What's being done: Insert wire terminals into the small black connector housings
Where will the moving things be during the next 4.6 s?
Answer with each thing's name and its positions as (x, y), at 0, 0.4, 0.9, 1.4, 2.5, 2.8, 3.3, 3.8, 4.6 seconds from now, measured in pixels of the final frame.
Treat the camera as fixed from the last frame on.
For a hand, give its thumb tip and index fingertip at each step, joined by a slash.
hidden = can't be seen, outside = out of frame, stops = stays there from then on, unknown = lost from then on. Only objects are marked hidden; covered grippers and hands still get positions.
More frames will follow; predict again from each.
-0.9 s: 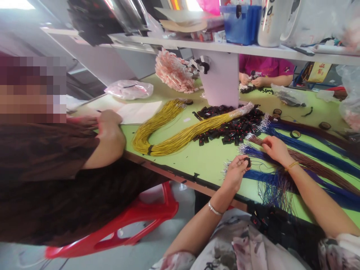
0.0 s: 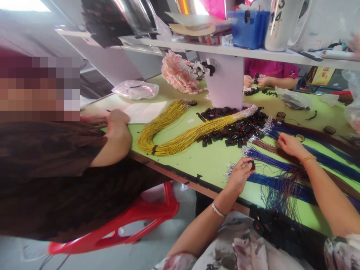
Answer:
small black connector housing: (253, 165) (253, 166) (251, 164) (252, 164) (254, 165) (263, 177) hidden hidden hidden
brown wire with terminal: hidden (269, 138) (260, 151) (262, 160) (261, 163) hidden hidden hidden hidden
left hand: (253, 164)/(251, 161) (254, 164)/(252, 161) (252, 163)/(250, 160) (253, 163)/(251, 159) (255, 164)/(252, 160) (266, 180)/(270, 174) (273, 199)/(278, 194) (228, 145)/(228, 136) (219, 151)/(217, 148)
right hand: (280, 140)/(280, 142) (267, 140)/(267, 140) (259, 153)/(259, 154) (260, 162)/(260, 164) (258, 164)/(259, 166) (264, 153)/(262, 160) (254, 175)/(255, 174) (253, 174)/(255, 176) (255, 169)/(257, 171)

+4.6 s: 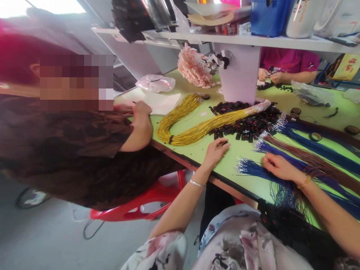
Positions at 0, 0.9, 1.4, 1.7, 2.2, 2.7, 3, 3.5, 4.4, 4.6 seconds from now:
small black connector housing: (222, 143) (242, 156) (249, 161) (250, 161) (251, 164) (255, 162) (258, 162) (257, 159) (258, 159) (260, 160)
blue wire with terminal: (264, 164) (256, 158) (259, 163) (259, 164) (258, 166) (268, 169) (270, 168) hidden hidden hidden
purple wire with terminal: hidden hidden hidden hidden hidden hidden (279, 149) (266, 153) (268, 160) (268, 160)
left hand: (230, 144)/(228, 141) (241, 156)/(241, 151) (248, 161)/(250, 154) (249, 161)/(250, 155) (252, 164)/(251, 157) (255, 162)/(255, 157) (260, 161)/(259, 157) (258, 158)/(257, 154) (261, 160)/(259, 155) (263, 161)/(260, 155)
right hand: (265, 164)/(267, 167) (254, 158)/(255, 161) (257, 164)/(259, 168) (258, 165)/(259, 169) (255, 166)/(257, 170) (277, 150)/(278, 151) (279, 148)/(280, 152) (265, 155)/(265, 157) (266, 162)/(268, 165) (265, 161)/(267, 165)

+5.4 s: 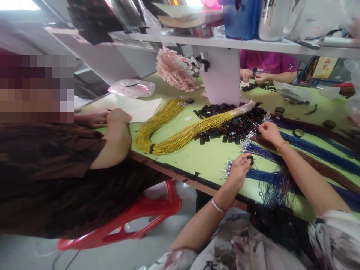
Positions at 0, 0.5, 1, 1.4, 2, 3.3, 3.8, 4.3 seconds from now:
small black connector housing: hidden hidden hidden hidden hidden (207, 148) (224, 156) (237, 161)
brown wire with terminal: (260, 130) (259, 155) (259, 158) (258, 159) (257, 160) hidden hidden hidden
blue wire with terminal: hidden hidden hidden hidden hidden (251, 165) (242, 159) (248, 163)
left hand: (252, 160)/(250, 155) (251, 159)/(250, 155) (250, 160)/(250, 155) (251, 160)/(250, 155) (253, 162)/(251, 156) (212, 149)/(210, 148) (224, 155)/(226, 152) (237, 162)/(239, 156)
right hand: (260, 129)/(260, 131) (257, 157)/(257, 159) (257, 159)/(258, 161) (256, 161)/(257, 163) (256, 162)/(258, 164) (253, 165)/(254, 168) (240, 162)/(241, 164) (246, 164)/(249, 169)

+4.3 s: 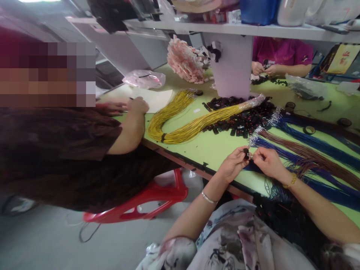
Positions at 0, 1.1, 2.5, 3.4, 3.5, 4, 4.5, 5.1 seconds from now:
small black connector housing: (246, 154) (250, 154) (253, 155) (252, 155) (252, 155) (252, 155) (254, 157) (257, 155)
blue wire with terminal: (256, 157) (261, 157) (267, 156) hidden hidden hidden hidden hidden
purple wire with terminal: hidden (264, 143) (270, 139) (262, 156) (262, 156) (261, 156) (261, 158) (270, 157)
left hand: (246, 155)/(248, 149) (252, 155)/(251, 151) (255, 155)/(254, 152) (252, 155)/(253, 151) (253, 155)/(253, 150) (255, 156)/(253, 152) (256, 157)/(254, 153) (259, 155)/(257, 151)
right hand: (255, 157)/(258, 162) (265, 145)/(263, 149) (270, 141)/(272, 144) (259, 157)/(263, 160) (259, 157)/(263, 160) (259, 158)/(261, 160) (259, 160)/(260, 163) (273, 141)/(273, 142)

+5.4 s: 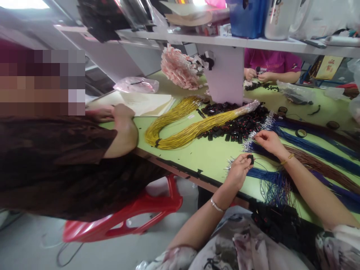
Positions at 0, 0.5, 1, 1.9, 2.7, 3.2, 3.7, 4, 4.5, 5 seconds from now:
small black connector housing: hidden hidden hidden hidden hidden (222, 139) (236, 156) (240, 159) (243, 161) (245, 162)
brown wire with terminal: (258, 137) (258, 152) (258, 159) (258, 159) hidden hidden hidden hidden hidden hidden
blue wire with terminal: hidden hidden hidden hidden hidden (251, 163) (245, 158) (250, 160) (251, 161) (252, 164)
left hand: (253, 159)/(250, 156) (251, 159)/(249, 155) (250, 160)/(249, 155) (253, 162)/(251, 157) (226, 140)/(229, 135) (226, 140)/(226, 138) (236, 157)/(236, 151) (239, 159)/(241, 153) (243, 160)/(243, 154) (247, 160)/(245, 156)
right hand: (256, 139)/(256, 140) (256, 155)/(255, 157) (257, 161)/(258, 163) (255, 159)/(257, 163) (251, 165)/(251, 168) (251, 162)/(252, 165) (241, 160)/(243, 163) (248, 162)/(250, 164) stops

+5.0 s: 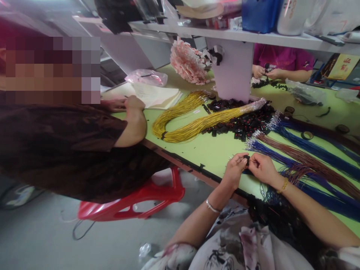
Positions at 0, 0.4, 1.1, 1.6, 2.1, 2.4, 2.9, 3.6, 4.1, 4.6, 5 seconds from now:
small black connector housing: (247, 160) (248, 158) (249, 157) (250, 157) (252, 157) (253, 158) stops
blue wire with terminal: (254, 163) (261, 159) hidden hidden hidden hidden hidden hidden hidden hidden hidden
purple wire with terminal: hidden (268, 147) (260, 152) (260, 157) (261, 158) (261, 158) (268, 157) (268, 157) hidden hidden hidden
brown wire with terminal: hidden hidden hidden hidden hidden hidden (270, 141) (265, 135) (263, 150) (264, 155) (263, 155)
left hand: (249, 159)/(248, 155) (249, 156)/(249, 153) (250, 157)/(250, 152) (251, 157)/(252, 152) (254, 158)/(253, 153) (256, 158)/(255, 153) stops
right hand: (250, 161)/(252, 166) (268, 147)/(269, 149) (258, 153)/(258, 156) (258, 159)/(260, 163) (259, 160)/(260, 164) (259, 159)/(260, 163) (271, 142)/(272, 142) (265, 136)/(265, 138) (262, 151)/(263, 153) (263, 156)/(263, 158) (262, 157)/(262, 159)

